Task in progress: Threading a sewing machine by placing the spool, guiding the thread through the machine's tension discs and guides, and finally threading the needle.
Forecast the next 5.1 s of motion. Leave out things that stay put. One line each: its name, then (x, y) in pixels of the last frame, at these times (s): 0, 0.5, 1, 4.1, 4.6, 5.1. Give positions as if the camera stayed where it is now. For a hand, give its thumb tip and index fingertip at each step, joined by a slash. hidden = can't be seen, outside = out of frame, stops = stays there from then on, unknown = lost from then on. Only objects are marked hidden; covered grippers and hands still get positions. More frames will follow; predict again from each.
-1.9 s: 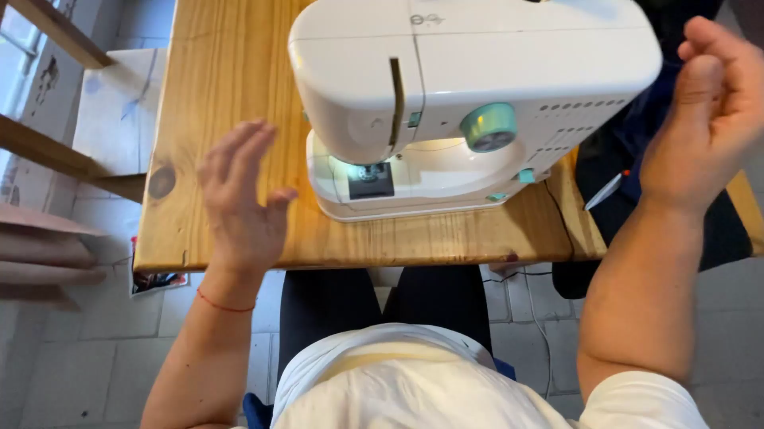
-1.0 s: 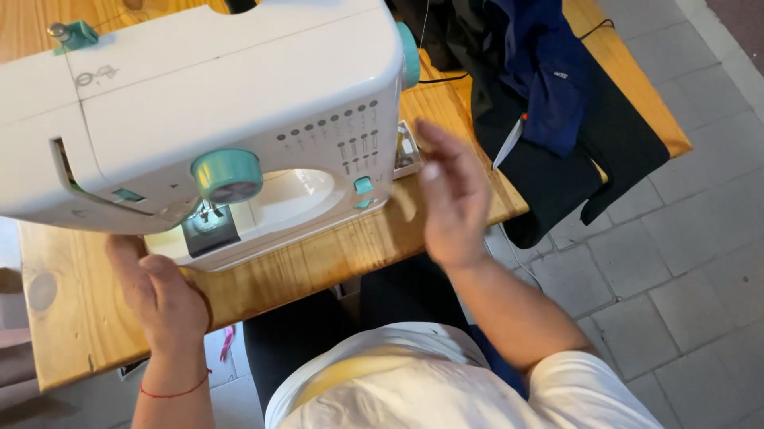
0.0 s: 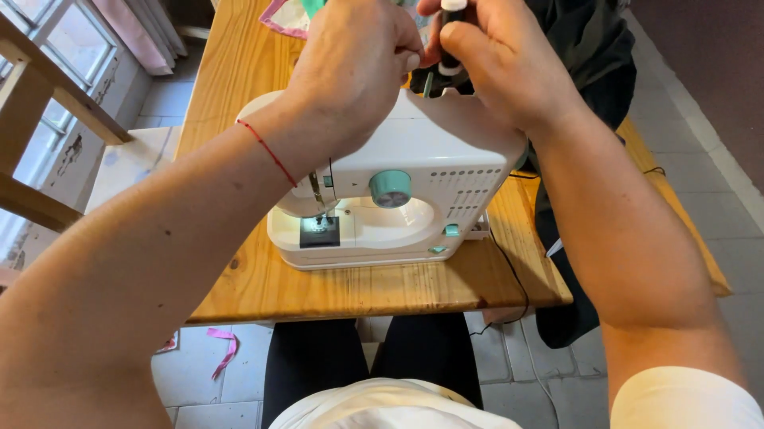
black thread spool: (452, 36) (665, 105) (586, 184) (548, 162) stops
yellow thread spool: hidden hidden hidden (540, 187) (548, 211) (521, 229)
left hand: (392, 71)/(399, 80) (369, 90)/(367, 44) (501, 187)/(462, 211) unknown
right hand: (450, 33)/(425, 16) (629, 146)/(628, 158) (583, 203)/(547, 204) (549, 193)/(539, 180) (551, 218)/(536, 207) (583, 183)/(585, 170)

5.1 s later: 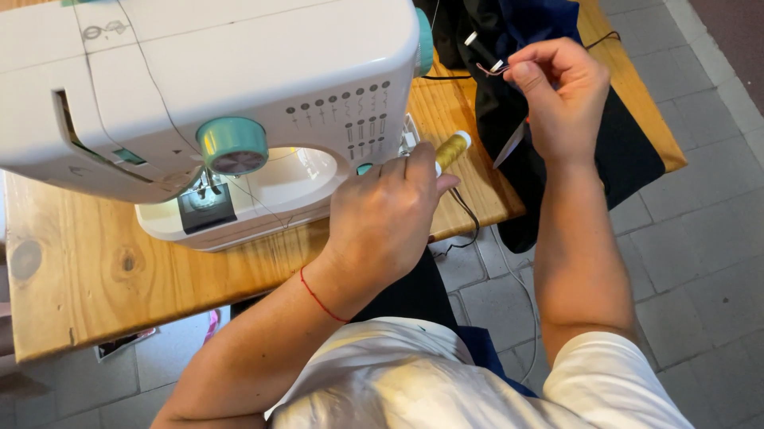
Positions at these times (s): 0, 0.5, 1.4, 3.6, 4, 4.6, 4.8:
yellow thread spool: (449, 151) (458, 155) (445, 183) hidden hidden outside outside
left hand: (457, 183)/(423, 153) (455, 186)/(431, 157) (447, 195)/(444, 156) unknown
right hand: (521, 72)/(522, 54) (484, 164)/(479, 131) (463, 190)/(464, 157) unknown

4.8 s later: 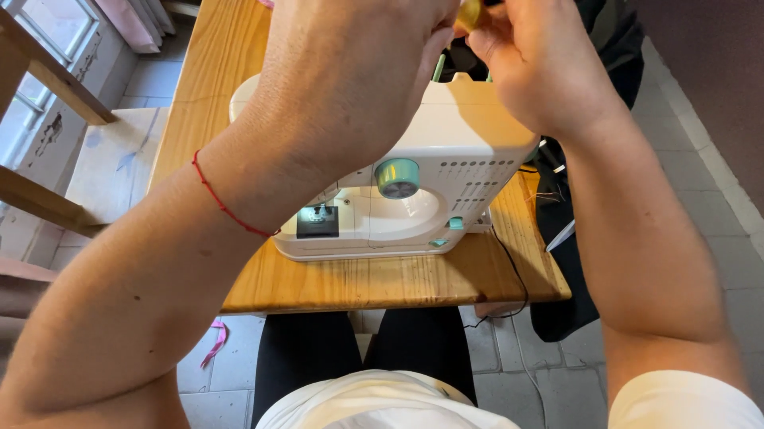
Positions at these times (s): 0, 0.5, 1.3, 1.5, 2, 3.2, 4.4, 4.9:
yellow thread spool: (468, 14) (454, 30) (448, 49) stops
left hand: (444, 18)/(420, 42) (420, 40)/(395, 50) (391, 279)/(402, 267) (384, 295)/(385, 291) (404, 251)/(413, 236) (416, 299)/(430, 305) (386, 188)/(403, 196) (474, 147)/(452, 163)
right hand: (467, 30)/(451, 17) (445, 62)/(430, 41) (425, 233)/(413, 226) (405, 248)/(395, 235) (377, 297)/(376, 299) (385, 253)/(377, 255) (563, 257)/(572, 206) (534, 158)/(533, 159)

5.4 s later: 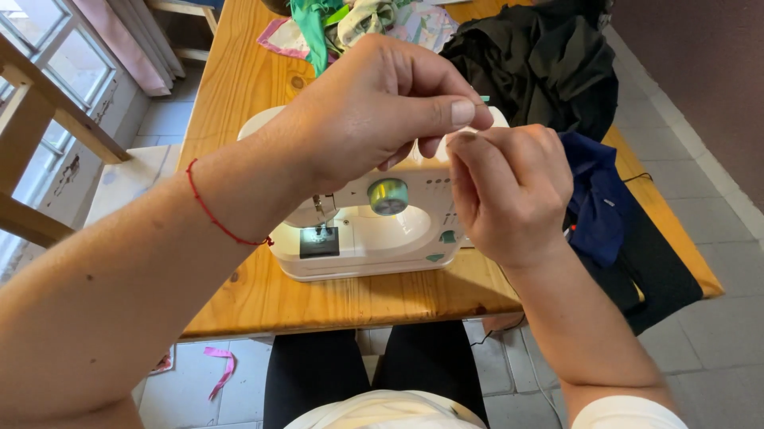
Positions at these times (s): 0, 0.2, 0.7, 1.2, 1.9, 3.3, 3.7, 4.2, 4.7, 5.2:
left hand: (479, 112)/(490, 129) (427, 122)/(479, 131) (433, 133)/(453, 146) (437, 117)/(437, 139) (444, 105)/(440, 117) (400, 100)/(399, 117) (395, 95)/(389, 114) (380, 242)/(409, 246) (439, 284)/(444, 269) (432, 278)/(435, 277)
right hand: (455, 148)/(456, 142) (451, 158)/(452, 146) (474, 135)/(473, 138) (451, 95)/(467, 117) (448, 103)/(462, 113) (574, 145)/(591, 128) (558, 145)/(572, 141) (488, 223)/(508, 218) (441, 300)/(459, 305) (448, 295)/(453, 283)

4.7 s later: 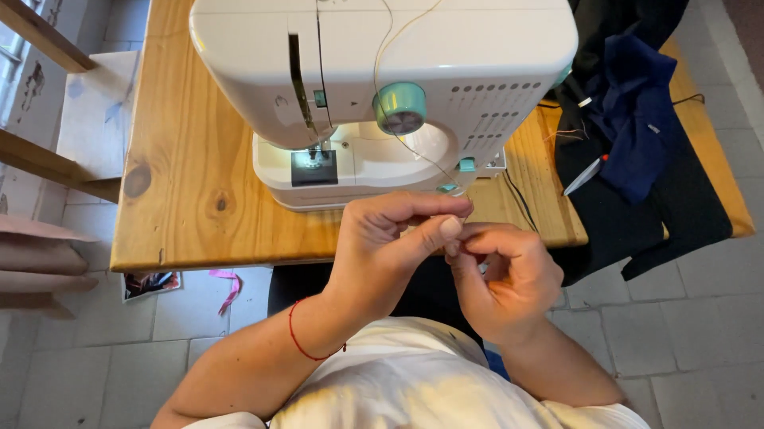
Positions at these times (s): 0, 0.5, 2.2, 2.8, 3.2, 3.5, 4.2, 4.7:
red-handled scissors: (599, 162) (599, 162) (660, 187) (535, 210) (534, 213) (527, 214) (525, 205) (528, 204)
left hand: (456, 225)/(463, 207) (447, 217)/(451, 216) (450, 205)/(445, 201) (462, 206)/(451, 202) (474, 214)/(454, 213) (474, 206)/(451, 208) (466, 196)/(452, 201) (477, 204)/(449, 204)
right hand: (455, 241)/(476, 248) (463, 237)/(470, 223) (698, 172)/(665, 180) (499, 206)/(502, 195) (495, 208)/(499, 198) (493, 206)/(496, 200) (484, 202)/(492, 186) (483, 204)/(489, 181)

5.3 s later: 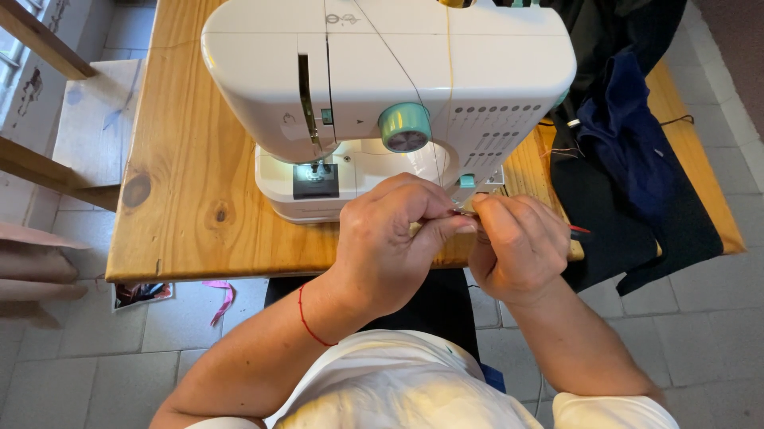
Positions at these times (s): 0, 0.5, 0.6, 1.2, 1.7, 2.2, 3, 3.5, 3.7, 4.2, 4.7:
red-handled scissors: (513, 220) (510, 220) (509, 220) (509, 216) (644, 163) (604, 157) (593, 151) stops
left hand: (470, 217)/(444, 218) (461, 209)/(457, 210) (461, 209)/(454, 214) (459, 210)/(448, 215) (431, 244)/(448, 251) (373, 309)/(387, 305) (293, 157)/(288, 177) (309, 244)/(312, 253) (328, 316)/(331, 326) (344, 342)/(336, 349) (313, 264)/(328, 246)
right hand: (479, 214)/(482, 203) (485, 216)/(488, 204) (482, 218)/(488, 204) (480, 214)/(481, 199) (648, 164)/(644, 157) (607, 184)/(584, 157) (511, 203)/(487, 205) (501, 213)/(477, 217) (461, 231)/(439, 232) (333, 247)/(314, 223) (348, 301)/(339, 307)

